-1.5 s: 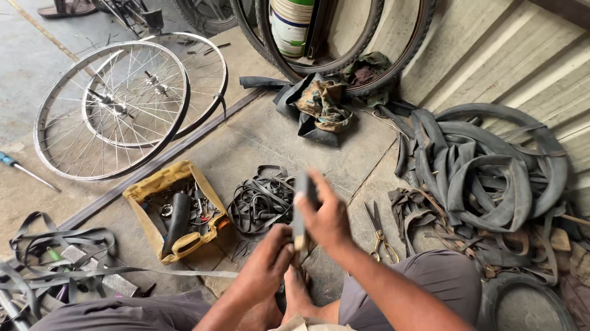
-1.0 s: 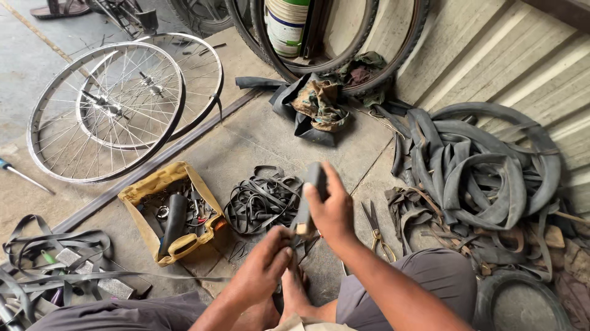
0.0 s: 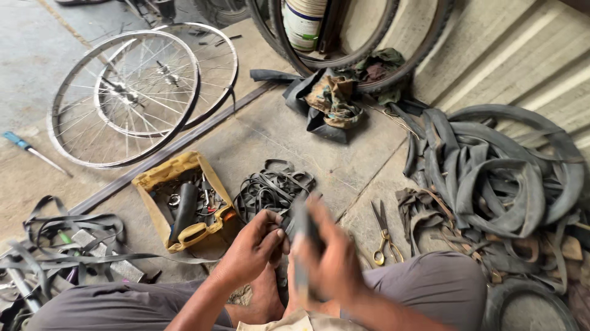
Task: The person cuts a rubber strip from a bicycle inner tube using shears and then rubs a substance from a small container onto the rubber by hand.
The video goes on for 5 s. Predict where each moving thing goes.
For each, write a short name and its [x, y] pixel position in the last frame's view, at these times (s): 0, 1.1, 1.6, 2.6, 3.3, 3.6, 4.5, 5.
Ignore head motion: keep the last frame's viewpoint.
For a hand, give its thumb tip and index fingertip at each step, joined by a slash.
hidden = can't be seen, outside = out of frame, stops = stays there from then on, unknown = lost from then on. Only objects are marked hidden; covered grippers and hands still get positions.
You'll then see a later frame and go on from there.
dark-wrapped wooden sanding block: [304, 241] [312, 213] [324, 202] [282, 287] [278, 261] stops
long black rubber strip: [198, 261] [207, 266] [211, 266] [187, 272] [192, 273] [195, 272] [186, 265] [191, 270]
small orange and white glue tube: hidden hidden hidden [326, 230] [326, 230] [326, 230] [330, 228] [269, 229]
left hand: [280, 231]/[282, 230] [300, 246]/[305, 240] [300, 255]/[304, 249] [253, 234]/[257, 228] [263, 238]/[262, 218] [267, 239]/[265, 218] [256, 233]/[258, 238] [264, 227]/[265, 229]
right hand: [301, 233]/[317, 195] [309, 202]/[322, 177] [321, 191]/[335, 168] [283, 266]/[273, 257] [302, 211]/[300, 203] [275, 232]/[273, 240] [329, 232]/[330, 223] [274, 230]/[271, 223]

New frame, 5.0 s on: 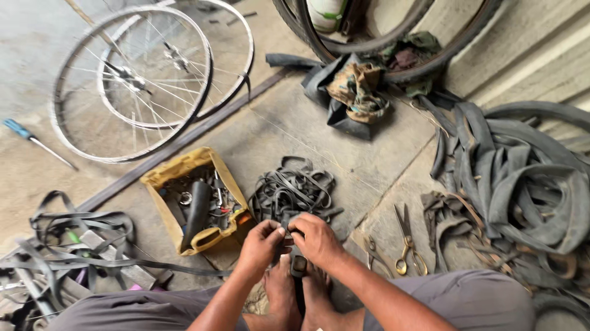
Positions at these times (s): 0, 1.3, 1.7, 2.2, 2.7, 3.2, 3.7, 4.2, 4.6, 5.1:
long black rubber strip: [207, 272] [281, 233] hidden hidden hidden [198, 272] [196, 272] [195, 267] [207, 263] [209, 263]
small orange and white glue tube: [287, 232] [292, 232] [289, 235] [291, 226] [288, 215] [279, 206] [282, 208] [309, 206] [298, 236] [290, 241]
metal pliers: [373, 254] [373, 254] hidden hidden hidden [324, 221] [301, 225] [326, 225] [316, 253] [308, 251]
left hand: [282, 229]/[283, 231] [282, 227]/[284, 229] [281, 223]/[280, 226] [279, 218]/[278, 220] [278, 215]/[278, 216] [267, 207]/[269, 208] [271, 207]/[273, 208] [280, 235]/[281, 240] [286, 250]/[285, 256] [284, 251]/[284, 258]
right hand: [293, 234]/[291, 226] [308, 223]/[306, 220] [349, 225]/[351, 218] [363, 217]/[366, 212] [362, 208]/[367, 207] [313, 230]/[310, 226] [309, 237]/[304, 214] [327, 230]/[333, 226] [321, 256]/[328, 248] [321, 259]/[323, 243]

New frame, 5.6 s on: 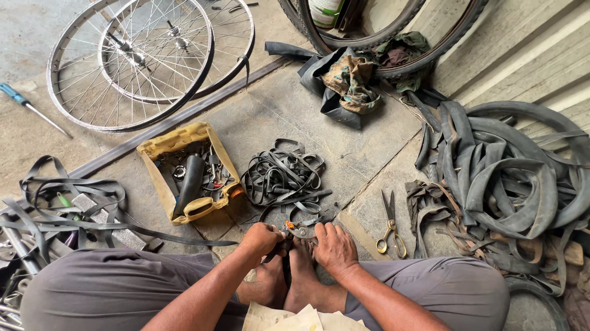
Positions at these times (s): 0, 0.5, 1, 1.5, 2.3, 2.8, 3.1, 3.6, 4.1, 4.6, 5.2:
small orange and white glue tube: [289, 224] [290, 225] [301, 214] [355, 214] [373, 211] stops
metal pliers: [305, 233] [305, 233] [316, 223] [362, 234] [369, 237] stops
right hand: [319, 242]/[320, 229] [319, 242]/[320, 230] [329, 226]/[333, 223] [356, 217]/[361, 216] [296, 227]/[295, 235] [299, 229]/[298, 233] [306, 240]/[296, 223] [305, 246]/[290, 230] stops

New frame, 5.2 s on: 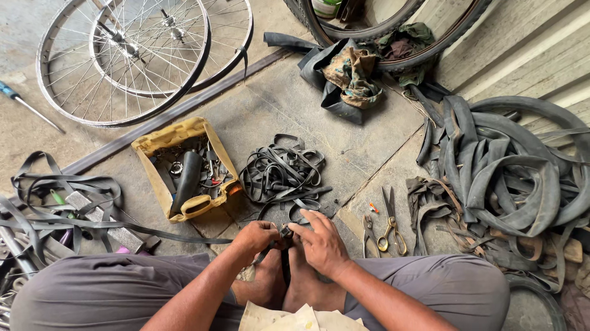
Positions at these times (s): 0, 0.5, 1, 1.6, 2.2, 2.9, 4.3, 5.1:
long black rubber strip: [206, 240] [206, 241] [207, 239] [206, 241] [201, 241] [193, 245] hidden [264, 156]
left hand: [280, 236]/[281, 240] [279, 235]/[281, 239] [280, 234]/[282, 236] [281, 236]/[281, 239] [263, 202]/[262, 204] [262, 211]/[262, 212] [280, 170]/[280, 169] [267, 164]/[269, 163]
right hand: [305, 239]/[292, 224] [306, 238]/[291, 225] [301, 243]/[288, 227] [305, 239]/[289, 223] [286, 241]/[287, 219] [287, 235]/[290, 228] unknown

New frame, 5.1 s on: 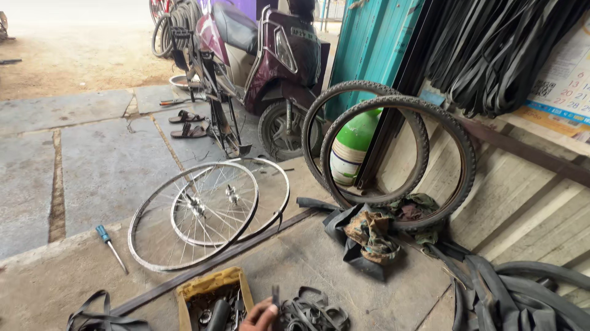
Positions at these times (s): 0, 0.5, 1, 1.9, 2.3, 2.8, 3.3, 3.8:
long black rubber strip: [276, 296] [284, 304] outside outside outside outside outside outside
left hand: [278, 306]/[280, 304] [276, 316]/[277, 312] [277, 302]/[279, 299] [283, 314]/[286, 313] [290, 322]/[290, 318] [292, 325]/[294, 320] [292, 329]/[292, 327] [280, 322]/[280, 318]

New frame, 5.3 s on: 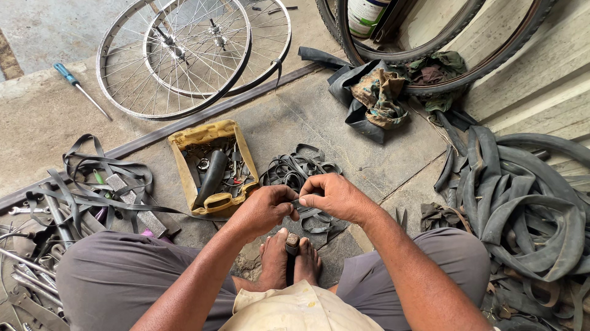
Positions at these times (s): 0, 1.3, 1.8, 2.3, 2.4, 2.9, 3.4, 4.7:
long black rubber strip: [208, 217] [204, 217] [222, 223] [229, 226] [230, 223] [228, 220] [223, 223] [221, 226]
brass-handled shears: [401, 220] [401, 220] [401, 220] [408, 238] [409, 238] [406, 237] [408, 211] [303, 255]
left hand: [291, 209]/[298, 206] [288, 216]/[287, 220] [288, 231]/[288, 232] [293, 231]/[294, 232] [292, 233]/[293, 233] [288, 235]/[287, 231] [291, 238]/[285, 234] [289, 249]/[286, 238]
right hand: [300, 202]/[304, 201] [313, 207]/[308, 191] [311, 258]/[310, 246] [385, 248]/[389, 246] [395, 247]/[401, 243] [396, 245]/[409, 239] [400, 220]/[406, 215] [307, 266]/[314, 261]

